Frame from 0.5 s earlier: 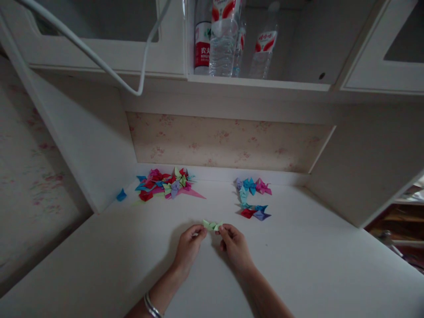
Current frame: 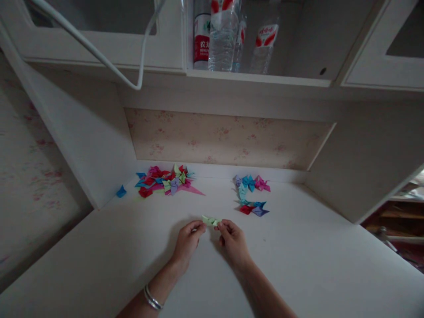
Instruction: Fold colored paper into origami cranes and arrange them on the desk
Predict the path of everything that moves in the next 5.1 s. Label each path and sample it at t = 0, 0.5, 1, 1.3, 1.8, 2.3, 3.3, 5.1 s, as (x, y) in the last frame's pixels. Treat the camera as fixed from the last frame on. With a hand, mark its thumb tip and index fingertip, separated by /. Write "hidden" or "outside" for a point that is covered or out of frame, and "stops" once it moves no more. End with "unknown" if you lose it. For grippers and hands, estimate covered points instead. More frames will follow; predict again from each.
light green paper crane: (211, 222) (211, 220) (211, 220) (212, 220) (212, 220) (211, 221) (211, 224) (219, 216)
left hand: (207, 224)/(207, 225) (206, 224)/(206, 226) (207, 224)/(206, 229) (207, 224)/(206, 229) (207, 224)/(207, 229) (207, 225)/(207, 227) (207, 222)/(206, 223) (214, 210)/(213, 211)
right hand: (220, 222)/(217, 225) (220, 221)/(216, 224) (219, 222)/(216, 231) (220, 222)/(217, 231) (220, 222)/(218, 230) (220, 222)/(218, 229) (220, 222)/(219, 228) (232, 217)/(225, 219)

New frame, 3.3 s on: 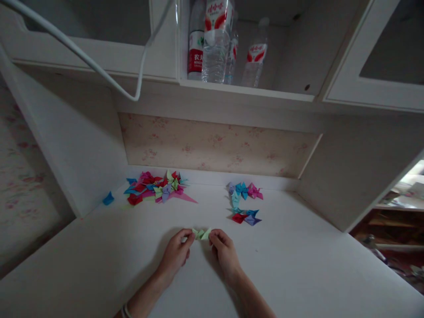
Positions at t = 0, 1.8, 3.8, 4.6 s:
light green paper crane: (201, 234) (209, 226) (267, 216) (262, 216)
left hand: (197, 233)/(196, 234) (204, 220)/(204, 221) (263, 211)/(261, 211) (186, 233)/(174, 245)
right hand: (210, 232)/(209, 239) (223, 227)/(217, 229) (214, 239)/(208, 237) (193, 217)/(190, 219)

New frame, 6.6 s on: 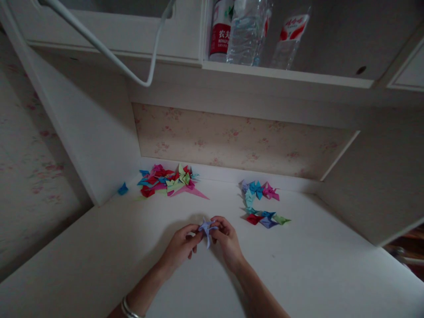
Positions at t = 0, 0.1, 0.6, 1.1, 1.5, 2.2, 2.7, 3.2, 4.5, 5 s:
left hand: (204, 233)/(205, 234) (204, 234)/(205, 236) (202, 241)/(199, 242) (198, 237)/(198, 246) (201, 234)/(202, 233) (199, 242)/(203, 241) (199, 239)/(201, 242) (199, 230)/(200, 226) (198, 228)/(198, 233) (200, 229)/(200, 235)
right hand: (211, 231)/(212, 221) (211, 231)/(212, 221) (222, 218)/(219, 212) (207, 238)/(202, 228) (210, 227)/(210, 231) (204, 234)/(200, 229) (206, 230)/(202, 231) (211, 225)/(209, 232) stops

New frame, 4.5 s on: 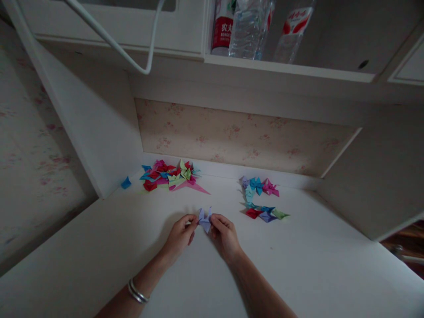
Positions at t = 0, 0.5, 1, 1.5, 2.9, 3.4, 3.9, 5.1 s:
lavender paper crane: (205, 220) (206, 221) (206, 221) (207, 222) hidden (280, 188) stops
left hand: (199, 218)/(199, 223) (201, 219)/(201, 225) (202, 220)/(201, 223) (203, 220)/(202, 220) (204, 236)/(208, 241) unknown

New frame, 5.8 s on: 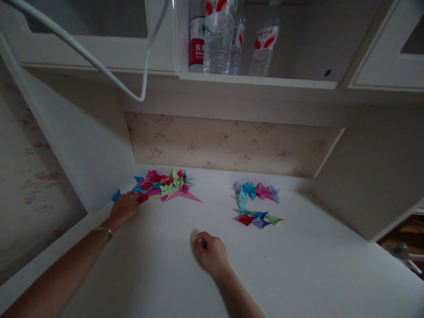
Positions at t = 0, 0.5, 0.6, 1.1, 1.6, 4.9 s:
red paper crane: (142, 198) (150, 197) (162, 202) (205, 231) (206, 230) (280, 228)
left hand: (138, 201)/(140, 196) (149, 201)/(149, 200) (159, 206)/(159, 204) (197, 229)/(195, 225) (197, 233)/(198, 235) (277, 222)/(273, 222)
right hand: (198, 242)/(195, 244) (200, 238)/(198, 240) (201, 234)/(199, 235) (207, 230)/(202, 232) (210, 229)/(205, 231) unknown

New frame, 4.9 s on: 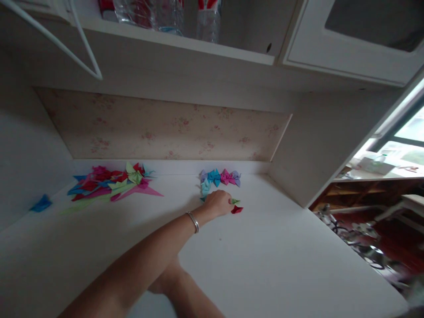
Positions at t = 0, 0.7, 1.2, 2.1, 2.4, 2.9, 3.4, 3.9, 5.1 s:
light green paper crane: (134, 178) (134, 178) (134, 178) (131, 179) (129, 184) (121, 187) (151, 229) stops
left hand: (231, 206)/(229, 206) (135, 229)/(119, 245) (123, 230)/(107, 246) (131, 228)/(116, 244) (134, 228)/(121, 245) (131, 224)/(123, 240) (130, 229)/(138, 230) (132, 236)/(139, 240) (132, 236)/(136, 243)

